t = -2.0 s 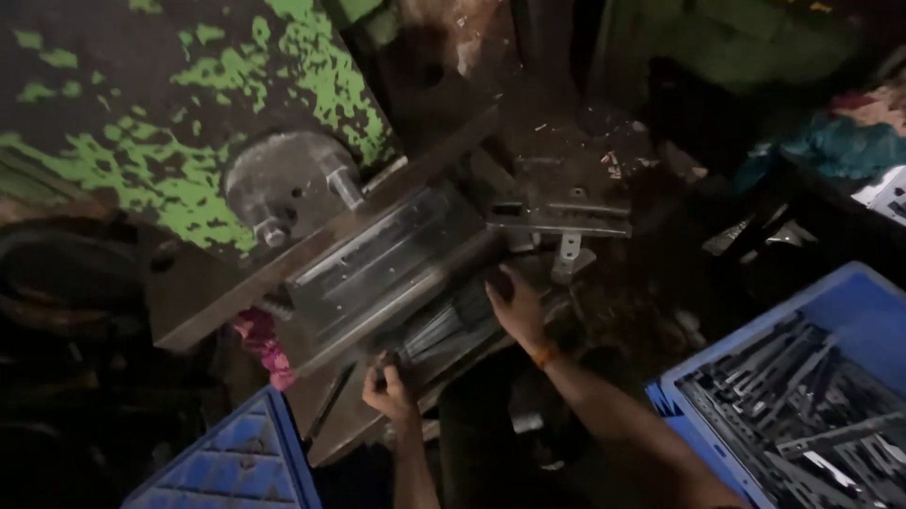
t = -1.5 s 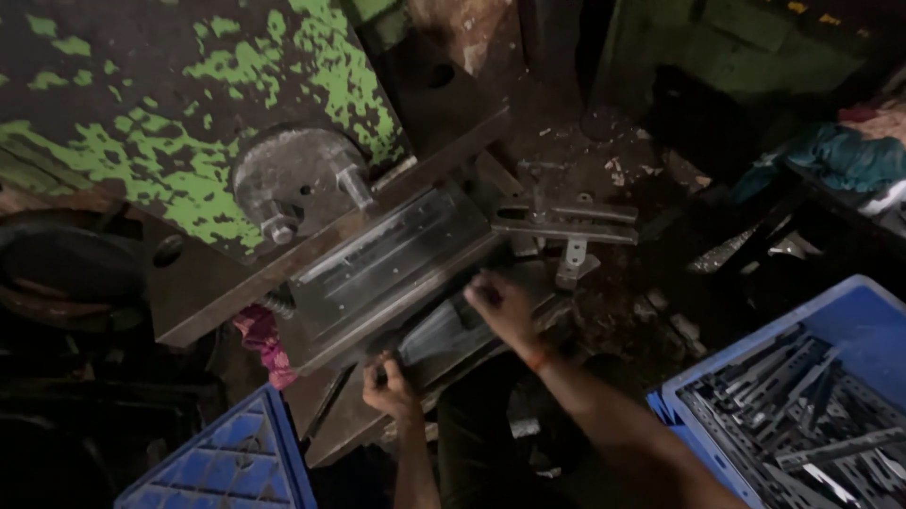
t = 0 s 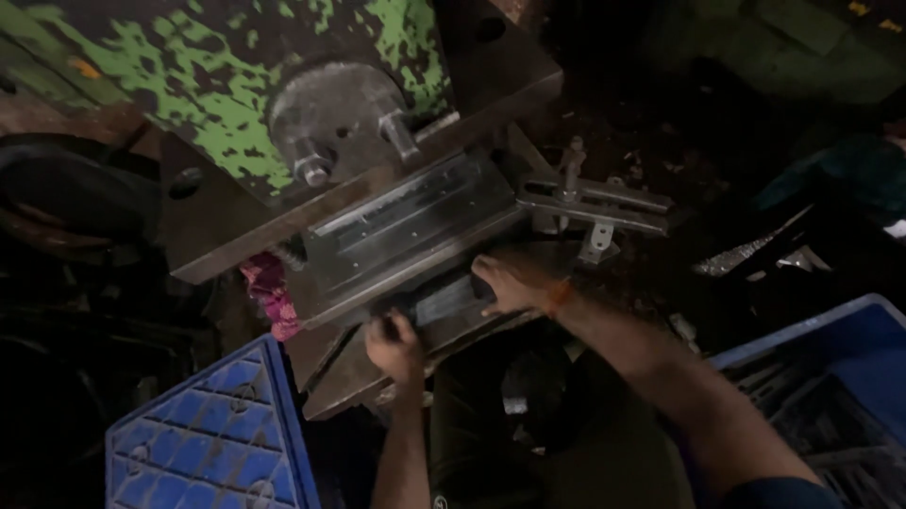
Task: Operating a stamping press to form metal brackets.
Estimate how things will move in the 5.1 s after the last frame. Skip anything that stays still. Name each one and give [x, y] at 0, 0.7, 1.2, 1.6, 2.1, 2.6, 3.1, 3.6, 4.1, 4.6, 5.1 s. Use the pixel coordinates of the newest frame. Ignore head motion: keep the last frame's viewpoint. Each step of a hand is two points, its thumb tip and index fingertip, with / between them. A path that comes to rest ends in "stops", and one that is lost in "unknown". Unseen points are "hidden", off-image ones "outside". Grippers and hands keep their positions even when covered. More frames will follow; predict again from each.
stack of flat slotted metal blanks: [442, 301] [463, 304] [451, 307] stops
small black pickup tool: [388, 320] [401, 314] [399, 309] [375, 245] [419, 290] [398, 292] [389, 294] [401, 303] [388, 219] [410, 291] [396, 290]
perforated metal bracket: hidden hidden hidden [402, 229] [394, 218] [394, 218] [401, 239] [408, 259] [683, 388] [666, 371] [551, 296]
left hand: [399, 313]/[389, 311] [453, 340]/[436, 289] [412, 341]/[420, 320] [387, 271]/[387, 239] [443, 317]/[442, 286] [407, 325]/[419, 305] [412, 325]/[416, 295] [418, 336]/[420, 306] [404, 239]/[401, 241] [419, 326]/[424, 299] [416, 326]/[418, 300]
right hand: [486, 320]/[475, 265] [479, 305]/[479, 272] [573, 402]/[568, 377] [588, 414]/[588, 395] [585, 415]/[586, 397] [588, 414]/[588, 400] [513, 280]/[516, 254] [420, 270]/[426, 244] [695, 374]/[669, 372] [652, 365]/[641, 379] [580, 302]/[577, 268]

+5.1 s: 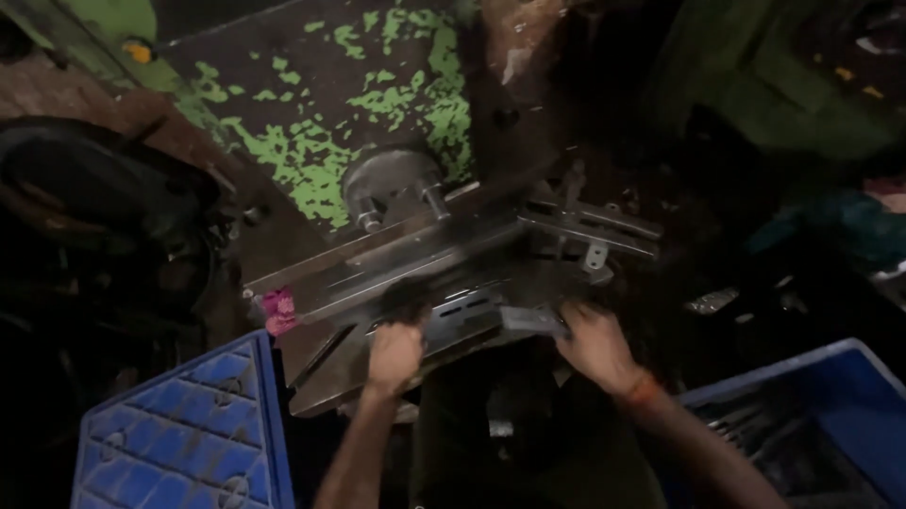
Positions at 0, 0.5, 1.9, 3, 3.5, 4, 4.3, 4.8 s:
small black pickup tool: [405, 304] [422, 330] [400, 296] [397, 250] [430, 295] [395, 296] [405, 318] [417, 336]
perforated metal bracket: [538, 321] [408, 274] [604, 334] [630, 336] [616, 406] [592, 332] [491, 319] [406, 289]
perforated metal bracket: hidden hidden hidden [402, 237] [404, 234] [404, 234] [403, 246] [400, 265]
left hand: [420, 336]/[423, 314] [437, 343]/[442, 337] [408, 320]/[418, 310] [403, 262]/[406, 234] [450, 314]/[445, 296] [405, 323]/[402, 324] [423, 337]/[424, 331] [427, 347]/[426, 354]
right hand: [561, 327]/[561, 299] [423, 261]/[414, 245] [583, 356]/[587, 343] [610, 352]/[612, 326] [633, 405]/[614, 397] [587, 336]/[604, 321] [518, 303]/[508, 284] [436, 281]/[432, 274]

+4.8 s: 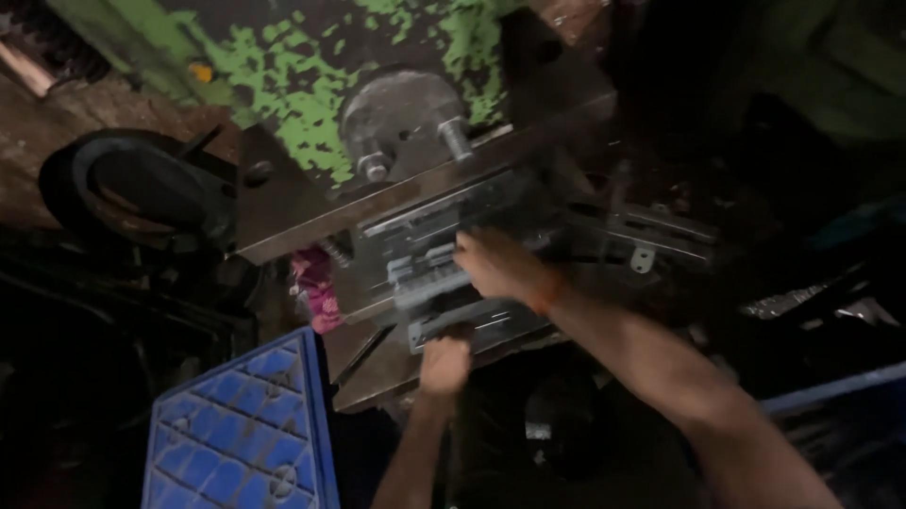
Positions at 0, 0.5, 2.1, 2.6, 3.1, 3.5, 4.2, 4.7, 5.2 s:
small black pickup tool: [453, 332] [433, 228] [451, 324] [438, 230] [434, 304] [422, 297] [440, 319] [420, 219] [436, 292]
perforated metal bracket: [442, 283] [706, 400] [430, 254] [682, 368] hidden hidden hidden hidden hidden
perforated metal bracket: hidden hidden hidden [448, 224] [419, 216] [421, 220] [425, 225] [719, 377] [727, 408]
left hand: [463, 345]/[462, 352] [443, 245]/[446, 236] [465, 340]/[463, 348] [445, 250]/[448, 232] [439, 330]/[437, 324] [413, 330]/[410, 322] [450, 335]/[451, 330] [426, 240]/[425, 239] [453, 322]/[453, 300]
right hand: [473, 273]/[469, 266] [716, 435]/[727, 411] [473, 266]/[460, 242] [722, 421]/[721, 379] outside [643, 448]/[643, 406] [437, 256]/[438, 223] [708, 384]/[698, 377] [725, 391]/[713, 415]

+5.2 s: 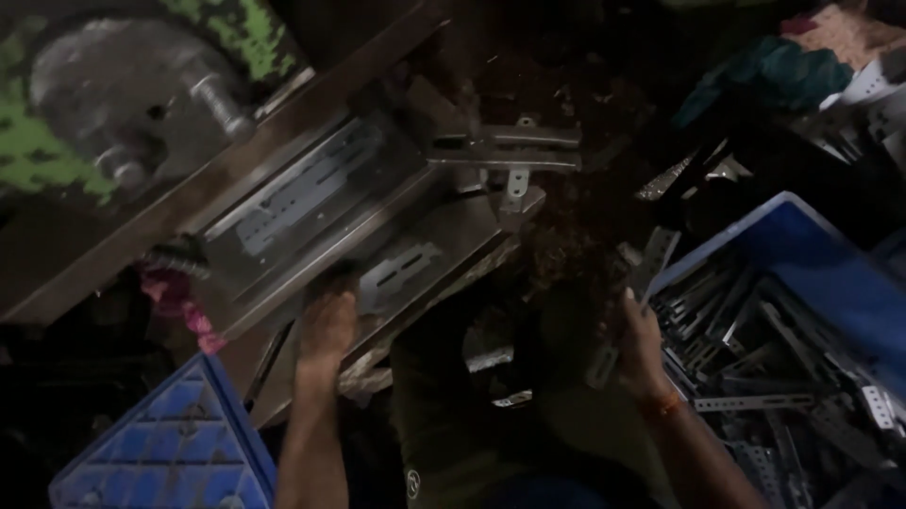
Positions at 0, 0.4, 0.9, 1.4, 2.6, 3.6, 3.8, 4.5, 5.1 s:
small black pickup tool: [335, 281] [322, 275] [346, 309] [274, 232] [322, 301] [285, 221] [291, 204] [312, 280] [350, 306]
perforated metal bracket: [634, 304] [541, 252] [333, 261] [568, 239] [501, 277] [602, 254] [635, 305] [562, 275] [342, 258]
perforated metal bracket: [309, 191] [309, 191] [280, 207] hidden hidden hidden hidden hidden hidden
perforated metal bracket: hidden hidden hidden [292, 212] [301, 250] hidden hidden hidden hidden
left hand: [363, 307]/[358, 284] [340, 304]/[342, 302] [366, 320]/[369, 306] [296, 254]/[292, 226] [345, 321]/[346, 305] [298, 242]/[297, 224] [320, 222]/[309, 208] [329, 300]/[333, 297] [368, 319]/[369, 322]
right hand: [628, 296]/[622, 320] [527, 274]/[540, 255] [320, 233]/[297, 212] [542, 275]/[541, 264] [488, 281]/[490, 261] [560, 298]/[557, 267] [635, 313]/[614, 291] [522, 301]/[539, 282] [344, 258]/[336, 241]

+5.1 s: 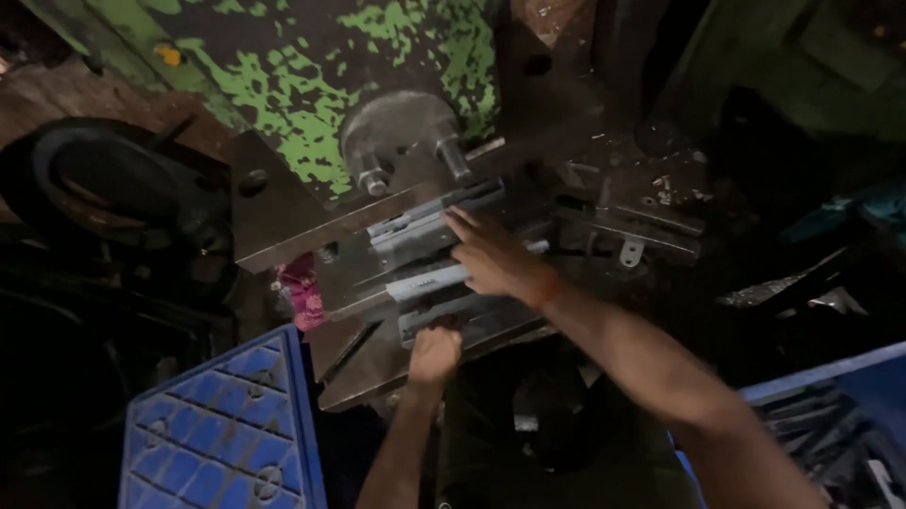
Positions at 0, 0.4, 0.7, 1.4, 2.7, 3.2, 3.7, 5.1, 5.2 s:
small black pickup tool: [443, 324] [414, 290] [421, 230] hidden [409, 236] hidden hidden [430, 239] [438, 280]
perforated metal bracket: [446, 279] [529, 339] [715, 409] hidden hidden hidden hidden hidden hidden
perforated metal bracket: hidden [429, 278] [428, 224] [418, 222] [669, 342] [672, 426] [581, 346] [671, 420] [659, 422]
perforated metal bracket: hidden hidden hidden hidden [430, 227] [455, 215] hidden hidden hidden
left hand: [456, 341]/[455, 344] [425, 314]/[427, 285] [421, 250]/[420, 250] [469, 339]/[470, 335] [417, 255]/[423, 235] unknown
right hand: [470, 279]/[466, 262] [566, 339]/[564, 313] [729, 448]/[749, 421] [685, 444]/[700, 416] [688, 354]/[674, 339] [709, 422]/[692, 423] [619, 372]/[635, 366] [682, 425]/[672, 433] [672, 429]/[664, 429]

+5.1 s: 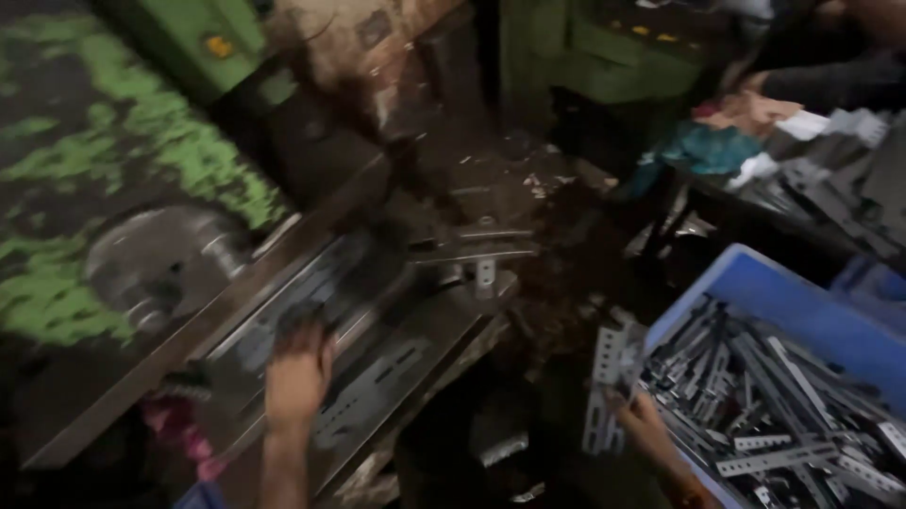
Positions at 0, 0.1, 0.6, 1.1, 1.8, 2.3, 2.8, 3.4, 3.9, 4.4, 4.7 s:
small black pickup tool: [302, 324] [334, 358] [333, 374] [345, 398] [280, 373] [329, 361] [334, 387] [340, 417] [287, 397] [316, 339] [319, 389]
perforated metal bracket: [612, 385] [604, 391] [575, 357] [407, 355] [493, 310] [576, 408] [520, 361] [354, 373] [407, 386] [603, 390] [584, 380]
perforated metal bracket: hidden hidden hidden hidden [298, 347] [284, 317] [284, 317] [284, 317] hidden hidden hidden
left hand: [332, 337]/[320, 324] [359, 375]/[351, 354] [346, 403]/[348, 381] [352, 416]/[355, 422] [302, 389]/[295, 359] [347, 368]/[342, 351] unknown
right hand: [611, 390]/[608, 401] [606, 397]/[602, 399] [572, 368]/[562, 358] [432, 350]/[410, 326] [474, 362]/[468, 335] [594, 403]/[567, 400] [527, 391]/[534, 364] [358, 370]/[347, 353] [438, 387]/[422, 366] [612, 426]/[618, 396] [602, 419]/[603, 394]

